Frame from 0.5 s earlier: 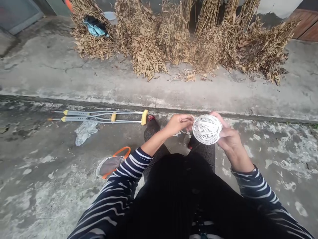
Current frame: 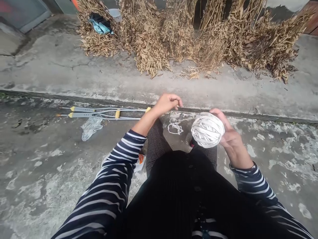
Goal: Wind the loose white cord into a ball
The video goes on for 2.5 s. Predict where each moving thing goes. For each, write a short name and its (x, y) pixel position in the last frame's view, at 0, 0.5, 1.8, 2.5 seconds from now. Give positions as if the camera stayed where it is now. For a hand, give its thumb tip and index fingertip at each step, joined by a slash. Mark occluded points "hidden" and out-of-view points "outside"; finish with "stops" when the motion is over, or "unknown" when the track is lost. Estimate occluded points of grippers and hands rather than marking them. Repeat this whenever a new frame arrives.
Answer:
ball of white cord: (207, 130) (204, 131) (196, 130) (193, 130)
left hand: (179, 104)/(181, 106) (193, 120)/(191, 122) (181, 107)/(169, 115) (181, 113)/(180, 116)
right hand: (217, 140)/(210, 113) (213, 139)/(206, 114) (206, 136)/(193, 115) (203, 136)/(194, 117)

